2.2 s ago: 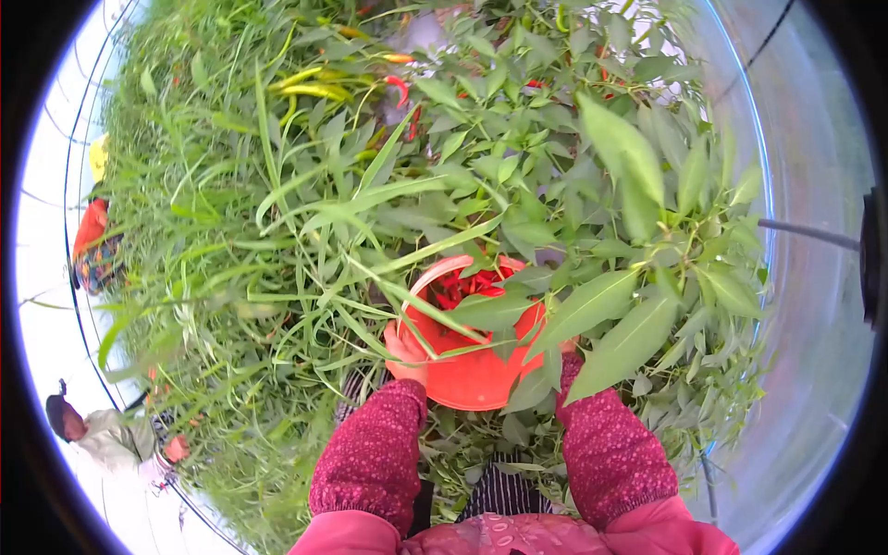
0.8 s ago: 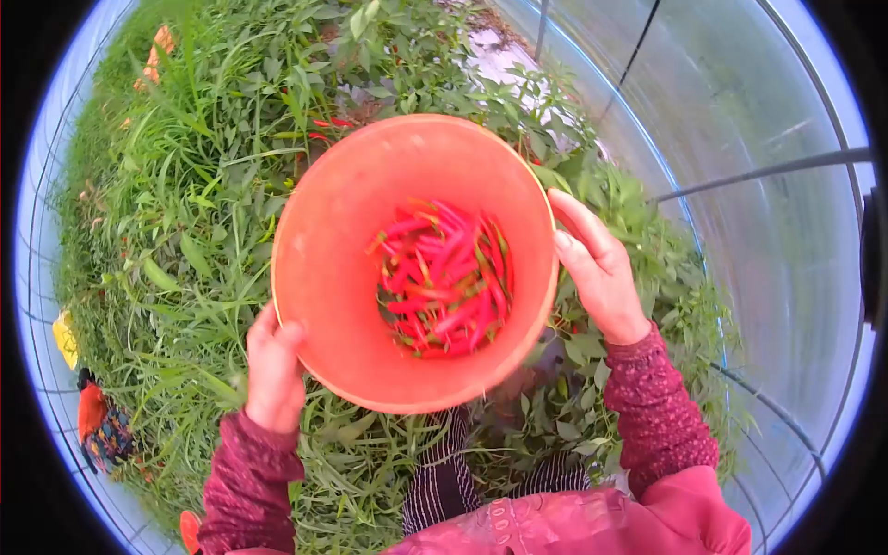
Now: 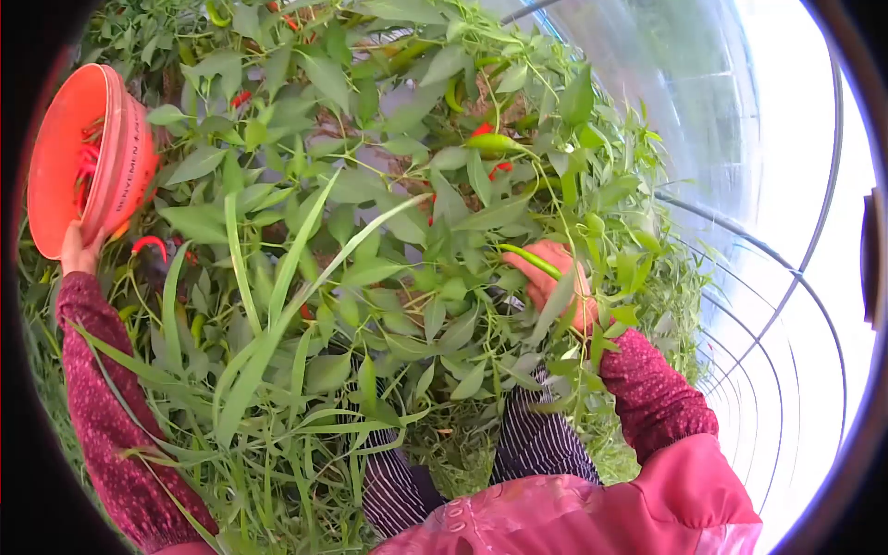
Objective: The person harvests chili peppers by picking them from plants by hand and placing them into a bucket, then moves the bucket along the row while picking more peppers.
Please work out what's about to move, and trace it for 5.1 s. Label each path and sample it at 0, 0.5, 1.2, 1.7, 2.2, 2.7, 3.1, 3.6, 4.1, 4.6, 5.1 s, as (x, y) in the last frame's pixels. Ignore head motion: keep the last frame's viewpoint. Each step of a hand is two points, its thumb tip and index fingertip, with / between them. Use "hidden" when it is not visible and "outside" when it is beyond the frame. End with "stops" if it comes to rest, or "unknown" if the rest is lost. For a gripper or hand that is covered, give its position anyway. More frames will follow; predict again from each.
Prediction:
orange plastic bucket: (89, 162) (109, 145) (109, 145) (109, 145) (109, 145) (109, 145) hidden hidden hidden hidden hidden
bunch of red chili peppers: hidden hidden hidden hidden hidden (482, 217) (421, 207) (422, 209) (422, 211) (428, 301) (405, 326)
left hand: (82, 223)/(81, 212) (485, 282)/(480, 243) (491, 331)/(495, 311) (481, 336)/(490, 314) (485, 329)/(488, 311) (469, 335)/(469, 317) (467, 337)/(471, 313) (471, 332)/(469, 323) (472, 335)/(472, 314) (451, 300)/(425, 274) (404, 312)/(405, 301)
right hand: (528, 285)/(513, 254) (514, 315)/(502, 294) (434, 298)/(416, 291) (425, 229)/(423, 220) (450, 255)/(452, 244) (464, 239)/(461, 228) (440, 211)/(437, 205) (442, 191)/(440, 182) (434, 225)/(435, 213) (441, 306)/(427, 281) (416, 184)/(422, 167)

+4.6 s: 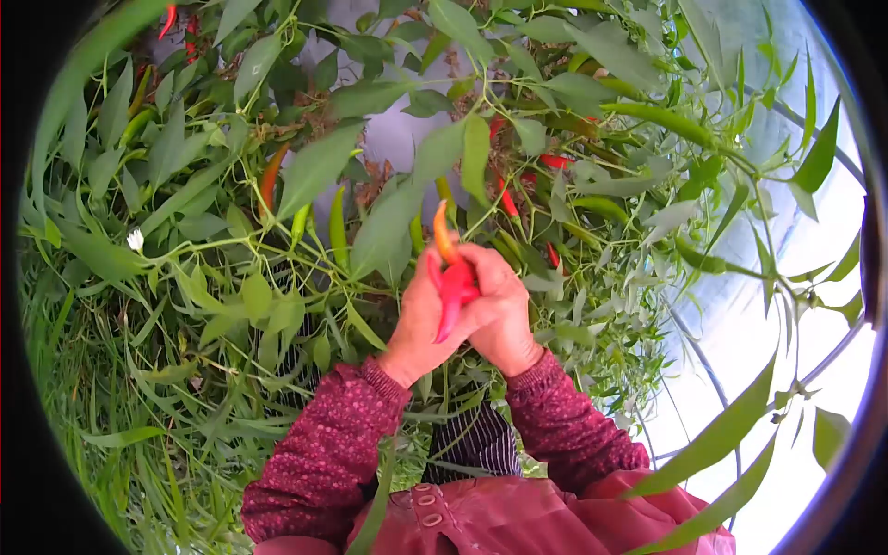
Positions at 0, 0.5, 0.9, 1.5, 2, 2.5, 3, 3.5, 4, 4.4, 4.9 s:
bunch of red chili peppers: (452, 282) (399, 294) (400, 267) (424, 266) (422, 264) (426, 265) (421, 268) (436, 267) (437, 267) (426, 268) (430, 272)
left hand: (500, 305)/(471, 246) (409, 277)/(413, 261) (418, 251)/(421, 233) (447, 254)/(449, 235) (435, 252)/(434, 243) (439, 253)/(437, 245) (430, 255)/(432, 247) (451, 256)/(451, 247) (449, 253)/(450, 234) (436, 253)/(436, 233) (440, 263)/(434, 241)
right hand: (455, 292)/(459, 254) (474, 130)/(487, 117) (526, 139)/(514, 144) (453, 245)/(436, 233) (584, 184)/(577, 176) (604, 161)/(599, 160) (581, 165)/(588, 161) (632, 192)/(629, 194) (477, 312)/(474, 289) (545, 183)/(545, 175) (537, 180)/(540, 185)

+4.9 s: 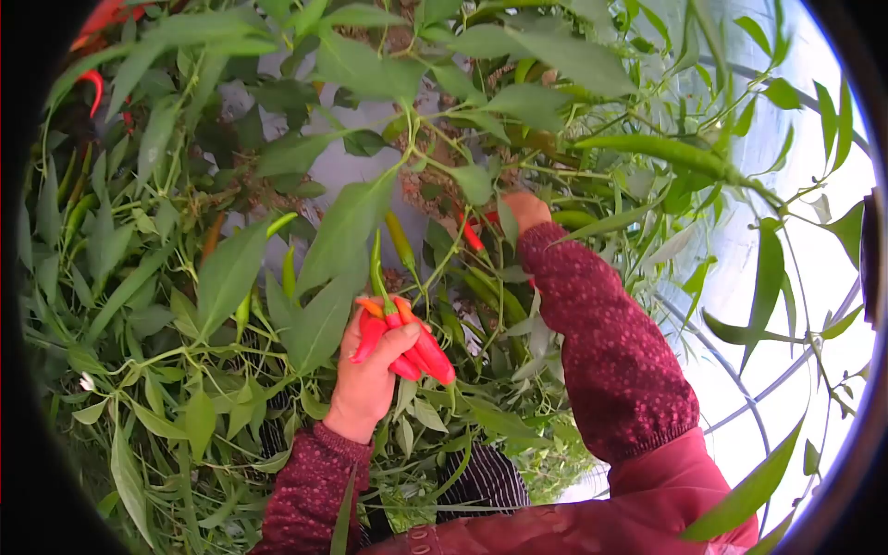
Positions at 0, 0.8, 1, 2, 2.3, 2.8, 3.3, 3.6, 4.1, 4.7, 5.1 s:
bunch of red chili peppers: (400, 341) (398, 336) (402, 336) (404, 340) (400, 341) (392, 372) outside hidden hidden hidden hidden
few long red chili peppers: hidden (605, 255) (598, 231) (576, 179) (608, 177) (725, 285) (289, 524) hidden hidden hidden hidden
left hand: (409, 332)/(400, 307) (405, 324)/(404, 300) (409, 323)/(405, 302) (412, 328)/(409, 303) (406, 324)/(402, 304) (402, 359)/(403, 329) unknown
right hand: (502, 212)/(506, 215) (608, 228)/(602, 227) (609, 187)/(602, 194) (568, 130)/(565, 134) (614, 151)/(610, 152) (765, 229)/(754, 242) (130, 357)/(123, 351) unknown

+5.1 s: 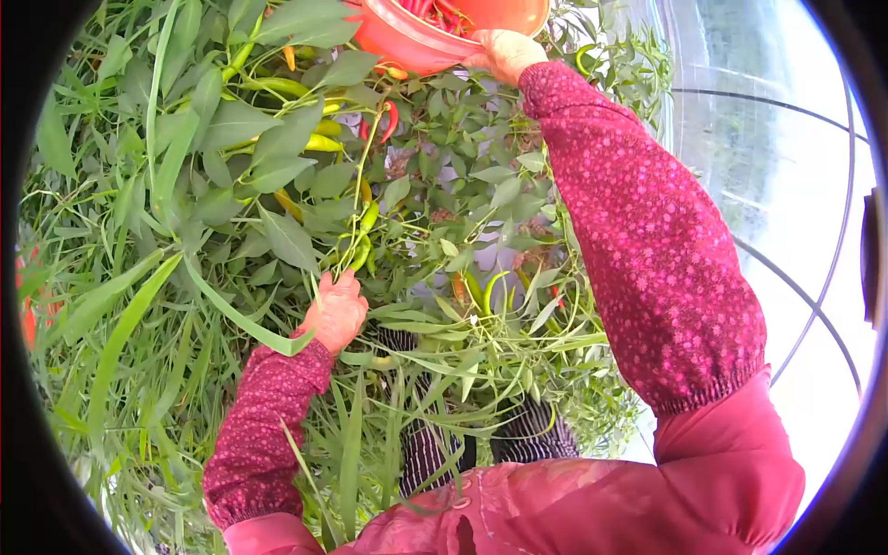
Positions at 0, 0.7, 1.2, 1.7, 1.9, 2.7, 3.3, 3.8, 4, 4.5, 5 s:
orange plastic bucket: (444, 31) (437, 17) (432, 14) (417, 31) (417, 36) outside stops
handful of red chili peppers: hidden hidden (393, 102) (417, 139) (418, 191) (404, 131) (482, 127) (521, 128) (532, 129) (523, 106) (535, 109)
left hand: (351, 316)/(352, 309) (356, 313)/(360, 302) (408, 125)/(407, 129) (381, 131)/(392, 136) (392, 157)/(399, 159) (385, 88)/(383, 77) (536, 78)/(541, 68) (531, 129)/(522, 125) (529, 141)/(516, 135) (540, 109)/(536, 113) (551, 120)/(549, 116)
right hand: (463, 64)/(476, 47) (461, 64)/(474, 52) (458, 62)/(470, 50) (469, 56)/(474, 50) (466, 55)/(473, 48) (469, 47)/(467, 46) (568, 134)/(558, 114) (564, 156)/(557, 127) (567, 157)/(561, 132) (570, 147)/(561, 129) (623, 109)/(617, 99)

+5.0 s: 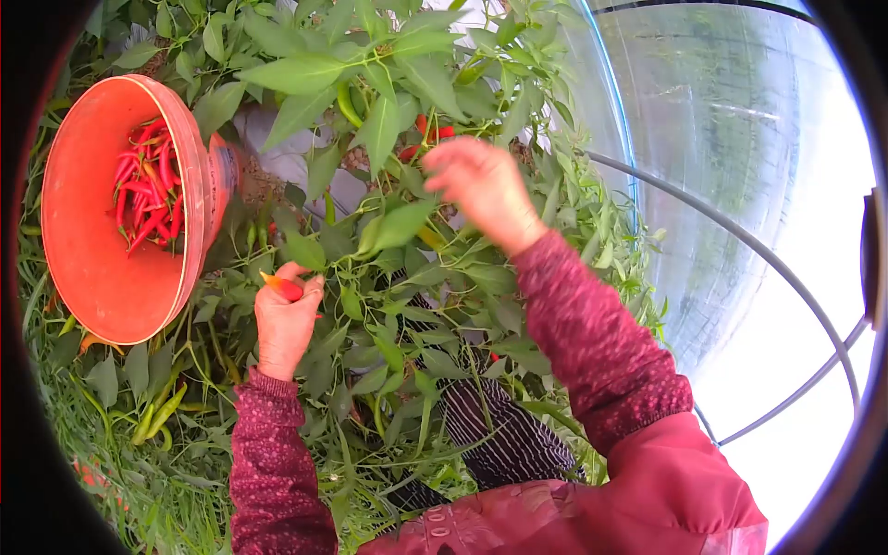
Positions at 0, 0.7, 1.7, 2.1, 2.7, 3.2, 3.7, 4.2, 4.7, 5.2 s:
handful of red chili peppers: (286, 289) (311, 292) (334, 329) (334, 332) (340, 336) (355, 374) (321, 379) (82, 365) hidden hidden
left hand: (319, 282)/(318, 270) (346, 278)/(343, 270) (342, 307)/(357, 302) (335, 310)/(350, 308) (375, 330)/(357, 313) (373, 371)/(367, 352) (335, 372)/(328, 354) (62, 348)/(62, 321) (117, 339)/(114, 334) (132, 424)/(105, 383)
right hand: (442, 173)/(426, 156) (486, 111)/(495, 115) (430, 161)/(430, 152) (442, 155)/(438, 145) (352, 272)/(345, 265) (370, 180)/(375, 171) (371, 186)/(361, 177) (128, 254)/(120, 205) (153, 178)/(185, 112) (232, 231)/(222, 141)

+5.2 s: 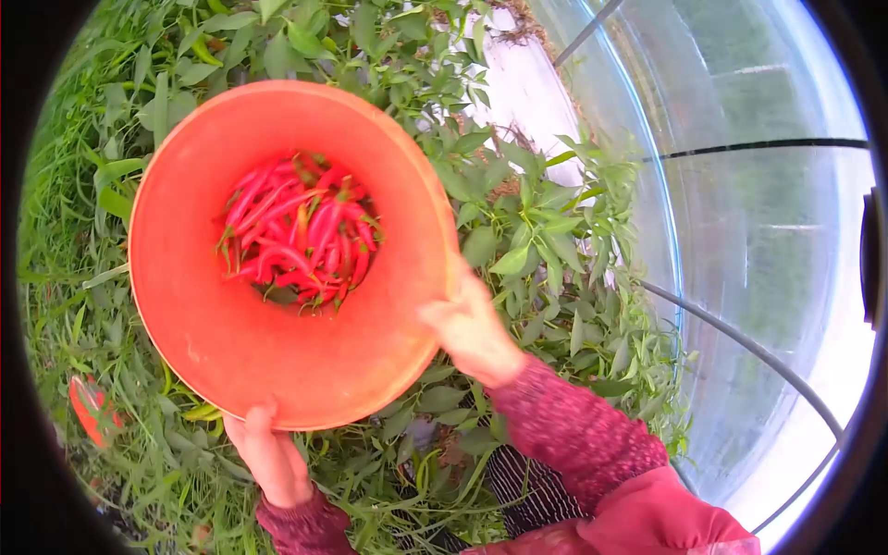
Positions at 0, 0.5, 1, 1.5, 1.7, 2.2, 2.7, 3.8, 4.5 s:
orange plastic bucket: (293, 254) (591, 88) (576, 149) (573, 156) (570, 160) (581, 173) (582, 185) (575, 192) (575, 190)
single red chili pepper: hidden (221, 156) (221, 156) (221, 156) (221, 156) (221, 156) (221, 167) (210, 204) hidden
left hand: (263, 402)/(233, 364) (330, 279)/(314, 246) (351, 392)/(339, 364) (332, 366)/(324, 352) (239, 358)/(241, 347) (207, 158)/(209, 160) (201, 148)/(203, 151) (202, 197)/(200, 182) (248, 166)/(244, 160)
right hand: (423, 306)/(419, 247) (647, 168)/(641, 146) (598, 210)/(594, 203) (590, 215)/(591, 210) (582, 226)/(587, 217) (607, 228)/(611, 225) (612, 238)/(613, 239) stops

